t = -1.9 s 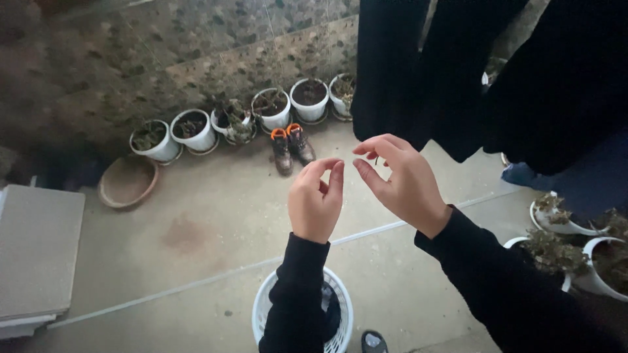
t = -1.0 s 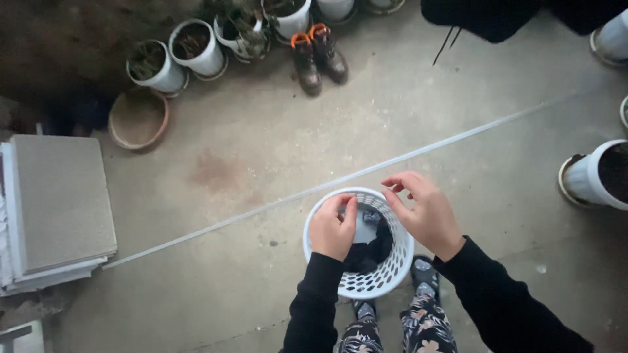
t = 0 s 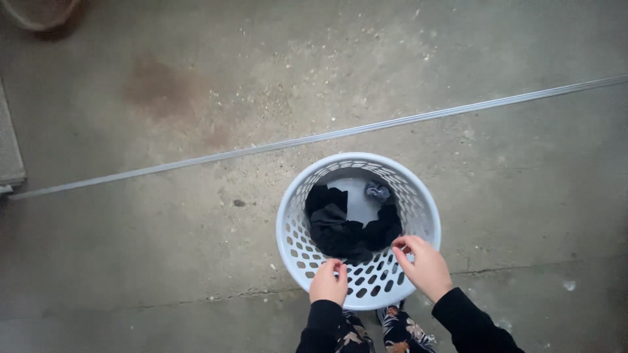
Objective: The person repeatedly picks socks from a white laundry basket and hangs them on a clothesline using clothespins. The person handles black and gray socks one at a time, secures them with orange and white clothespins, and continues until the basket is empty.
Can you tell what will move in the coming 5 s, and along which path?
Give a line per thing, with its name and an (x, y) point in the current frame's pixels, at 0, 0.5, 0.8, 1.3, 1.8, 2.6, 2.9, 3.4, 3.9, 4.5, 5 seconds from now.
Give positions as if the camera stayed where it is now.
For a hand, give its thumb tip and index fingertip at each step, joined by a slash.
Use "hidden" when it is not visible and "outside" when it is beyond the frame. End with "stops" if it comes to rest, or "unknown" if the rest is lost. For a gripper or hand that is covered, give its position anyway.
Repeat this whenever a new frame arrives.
dark gray sock: (330, 215) (330, 215) (332, 214) (336, 224) (354, 243) (368, 252) (370, 250) (390, 263) (543, 340) hidden hidden
left hand: (343, 266)/(342, 266) (347, 243)/(338, 232) (337, 233)/(321, 217) (335, 236)/(329, 229) (345, 264)/(342, 258) (344, 285)/(334, 288) (325, 295)/(330, 290) (349, 295)/(343, 289) (460, 313)/(432, 260) outside unknown
right hand: (395, 248)/(394, 247) (372, 232)/(373, 230) (342, 220)/(350, 216) (347, 224)/(348, 221) (369, 239)/(371, 240) (390, 244)/(388, 234) (394, 241)/(396, 221) (427, 258)/(432, 229) (603, 306)/(590, 268) unknown

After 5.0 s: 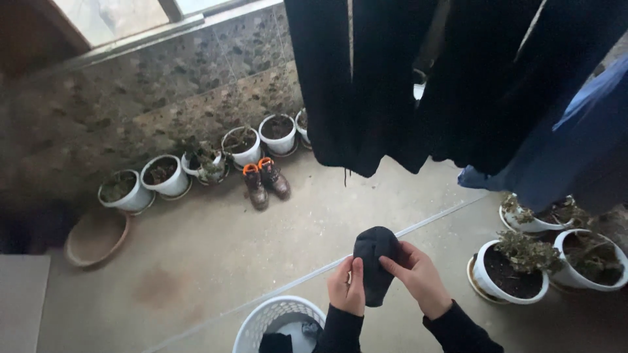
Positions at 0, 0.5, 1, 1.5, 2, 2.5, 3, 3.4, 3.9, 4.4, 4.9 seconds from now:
dark gray sock: (375, 262) (374, 213) (368, 157) (406, 49) outside outside outside outside outside hidden hidden
left hand: (359, 260)/(363, 264) (350, 198)/(359, 201) (353, 142)/(355, 140) (389, 46)/(377, 19) outside outside outside outside outside (414, 26)/(413, 19) (417, 108)/(415, 103)
right hand: (381, 257)/(383, 245) (390, 196)/(386, 190) (382, 140)/(397, 115) (423, 44)/(420, 26) outside outside outside outside outside (439, 11)/(441, 1) (440, 105)/(438, 93)

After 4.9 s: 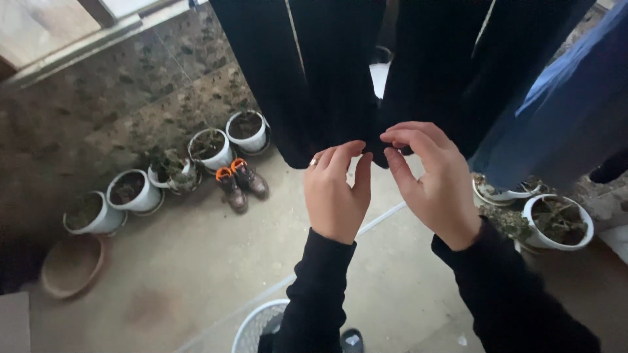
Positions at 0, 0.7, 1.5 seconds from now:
left hand: (366, 155)/(364, 148) (356, 254)/(354, 243) (256, 342)/(254, 333)
right hand: (388, 153)/(385, 140) (373, 248)/(365, 238) (260, 341)/(256, 330)

